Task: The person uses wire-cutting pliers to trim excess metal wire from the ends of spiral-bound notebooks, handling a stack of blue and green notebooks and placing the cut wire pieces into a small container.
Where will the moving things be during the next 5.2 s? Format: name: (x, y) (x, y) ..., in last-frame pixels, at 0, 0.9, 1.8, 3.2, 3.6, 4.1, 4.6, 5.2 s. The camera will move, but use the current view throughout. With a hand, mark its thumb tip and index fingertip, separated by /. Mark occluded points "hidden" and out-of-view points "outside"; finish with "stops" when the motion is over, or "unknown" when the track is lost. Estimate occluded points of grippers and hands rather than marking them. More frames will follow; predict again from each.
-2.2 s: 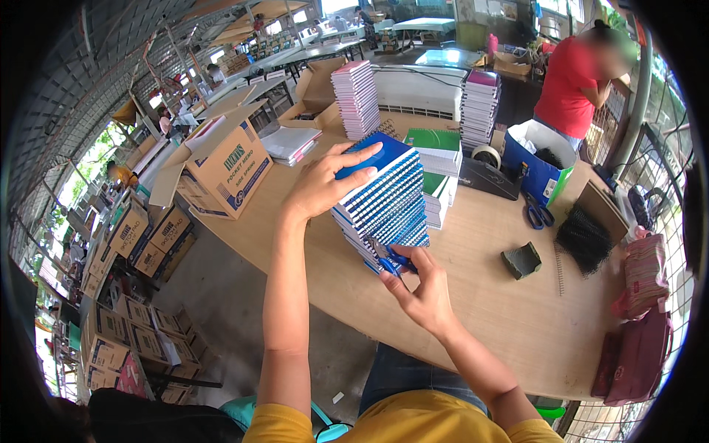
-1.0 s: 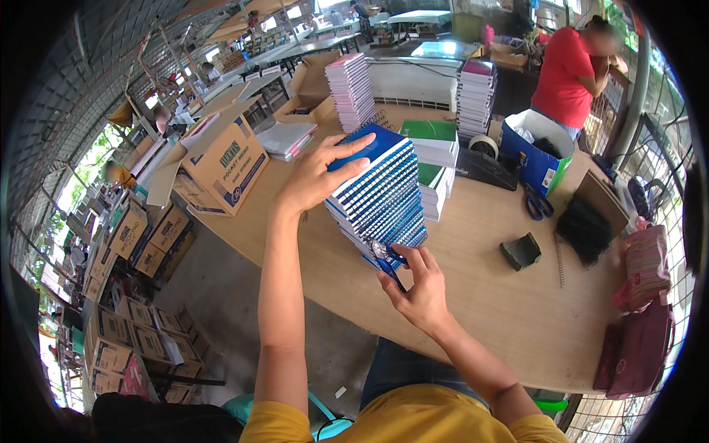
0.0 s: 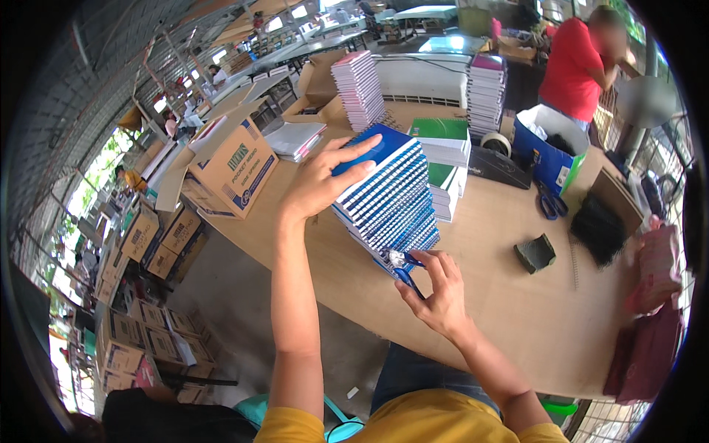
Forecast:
blue-handled wire-cutting pliers: (407, 269) (397, 273) (406, 275) (407, 278) stops
right hand: (402, 285)/(414, 254) (398, 282)/(411, 260) (402, 286)/(414, 265) (405, 286)/(415, 268) (405, 287)/(403, 280) (406, 289)/(407, 283) (406, 291)/(418, 268) (410, 292)/(420, 272)

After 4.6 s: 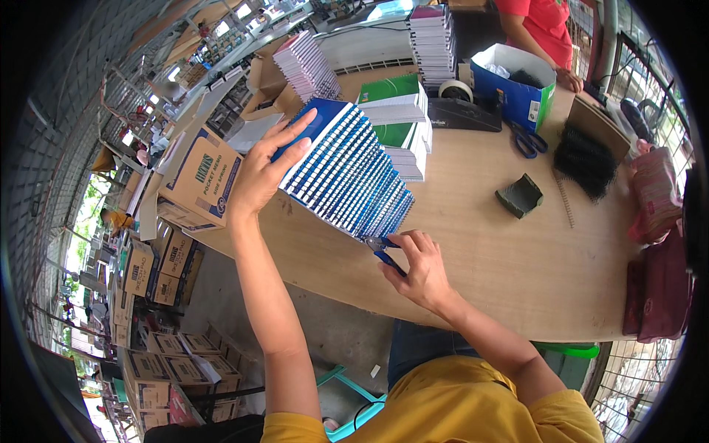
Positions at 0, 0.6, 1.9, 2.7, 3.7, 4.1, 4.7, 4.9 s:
blue-handled wire-cutting pliers: (385, 250) (388, 253) (390, 253) (399, 263) (394, 252) (393, 252) (403, 263) (399, 255)
right hand: (386, 263)/(394, 237) (391, 263)/(397, 240) (394, 266)/(399, 243) (394, 266)/(398, 261) (400, 262)/(406, 244) (399, 260)/(404, 256) (398, 260)/(406, 261) (403, 265)/(409, 245)

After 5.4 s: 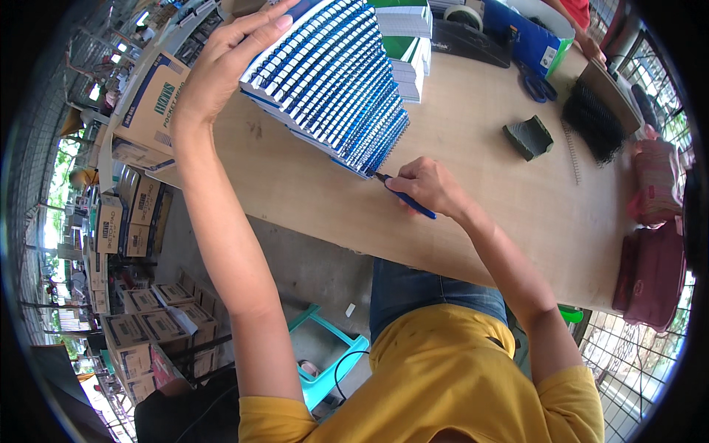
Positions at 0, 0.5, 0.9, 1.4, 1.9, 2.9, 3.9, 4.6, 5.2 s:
stack of blue spiral notebooks: (326, 80) (326, 80) (326, 80) (326, 80) (326, 80) (324, 82) (340, 95) (335, 73) (342, 64)
blue-handled wire-cutting pliers: (403, 193) (394, 185) (393, 186) (392, 181) (407, 178) (549, 212) stops
left hand: (280, 20)/(292, 2) (275, 14)/outside (277, 11)/outside (278, 21)/outside (280, 12)/outside (283, 112)/(312, 105) (290, 139)/(314, 139) (291, 145)/(318, 135) (236, 63)/(261, 39)
right hand: (391, 193)/(403, 193) (395, 194)/(402, 186) (397, 199)/(407, 178) (397, 190)/(405, 179) (397, 180)/(409, 175) (417, 129)/(413, 133) (434, 106)/(405, 114) (397, 67)/(392, 83) (400, 27)/(393, 20)

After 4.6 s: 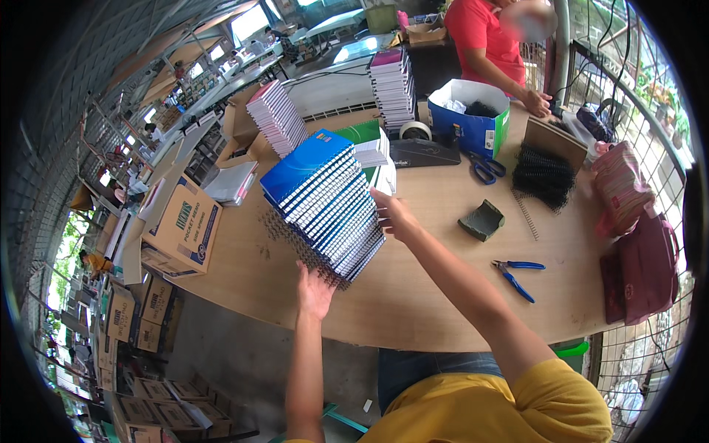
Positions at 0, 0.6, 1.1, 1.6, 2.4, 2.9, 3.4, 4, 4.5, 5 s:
stack of blue spiral notebooks: (325, 205) (328, 206) (326, 210) (317, 210) (328, 234) stops
blue-handled wire-cutting pliers: (514, 274) (514, 274) (514, 274) (514, 274) (406, 292) (370, 278) stops
left hand: (298, 264)/(319, 254) (252, 204)/(268, 181) (293, 210)/(283, 200) (321, 222)/(291, 207) (353, 285)/(336, 280) (352, 283)/(337, 276) (350, 282)/(338, 277) (345, 282)/(337, 277) stops
right hand: (370, 193)/(371, 204) (359, 173)/(359, 160) (364, 197)/(373, 170) (354, 212)/(363, 191) (413, 304)/(417, 284) (373, 293)/(382, 267) (368, 294)/(384, 275) (366, 292)/(379, 272) stops

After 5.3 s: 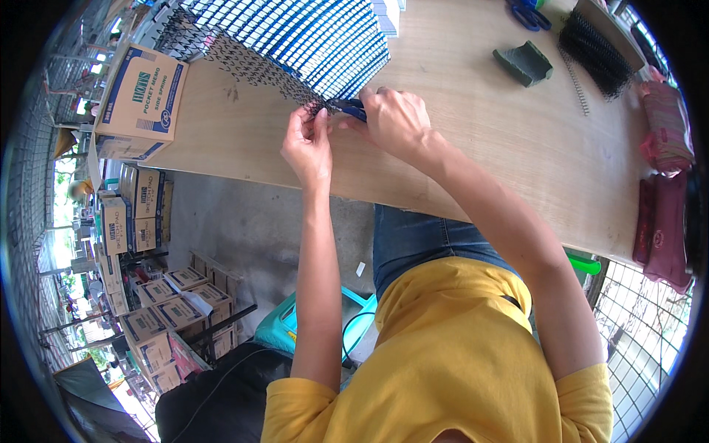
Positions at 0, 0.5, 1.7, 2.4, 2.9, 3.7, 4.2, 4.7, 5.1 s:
blue-handled wire-cutting pliers: (351, 109) (353, 107) (349, 98) (343, 96) (343, 92) (342, 86) (348, 82) (334, 85) (330, 83)
bunch of black wire offcuts: (311, 115) (313, 117) (308, 110) (305, 108) (303, 107) (310, 114) (289, 111) stops
left hand: (323, 111)/(316, 105) (320, 111)/(313, 103) (311, 107)/(304, 101) (305, 104)/(300, 97) (304, 101)/(301, 93) (294, 103)/(301, 93) (300, 93)/(293, 94) (297, 91)/(293, 87) (296, 92)/(291, 88)
right hand: (345, 125)/(373, 102) (349, 126)/(374, 99) (348, 119)/(376, 94) (344, 116)/(368, 90) (347, 113)/(371, 84) (345, 106)/(370, 79) (349, 105)/(375, 78) (338, 109)/(363, 86) (338, 102)/(360, 80)

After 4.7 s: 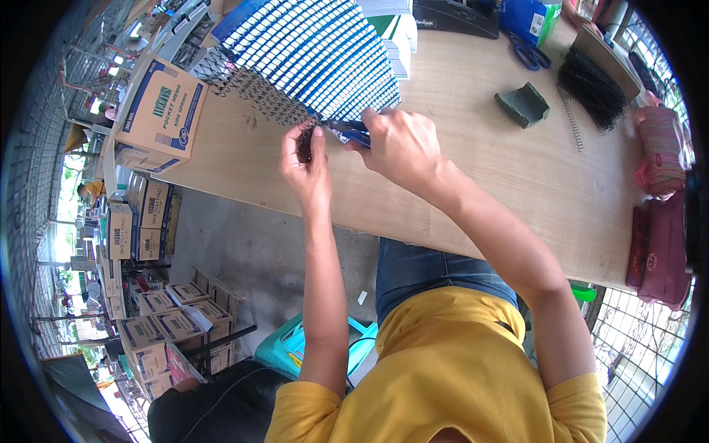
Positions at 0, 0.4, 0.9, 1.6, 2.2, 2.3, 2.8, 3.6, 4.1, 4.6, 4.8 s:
blue-handled wire-cutting pliers: (352, 130) (349, 128) (349, 126) (348, 129) (357, 121) (355, 117) (354, 118) (345, 110) (346, 113) (349, 110) (342, 113)
bunch of black wire offcuts: (305, 145) (305, 146) (307, 147) (309, 146) (302, 144) (302, 144) (295, 146) (292, 138) stops
left hand: (317, 129)/(313, 125) (316, 129)/(311, 126) (318, 130)/(314, 126) (320, 131)/(317, 125) (311, 124)/(310, 120) (311, 125)/(310, 121) (305, 124)/(304, 122) (306, 115)/(305, 112) (309, 119)/(306, 115) stops
right hand: (353, 149)/(376, 128) (354, 142)/(375, 123) (358, 142)/(377, 120) (362, 145)/(376, 124) (365, 135)/(384, 119) (364, 132)/(384, 113) (359, 133)/(378, 112) (354, 125)/(374, 97) (358, 128)/(376, 110) (356, 127)/(377, 104) (352, 130)/(375, 107)

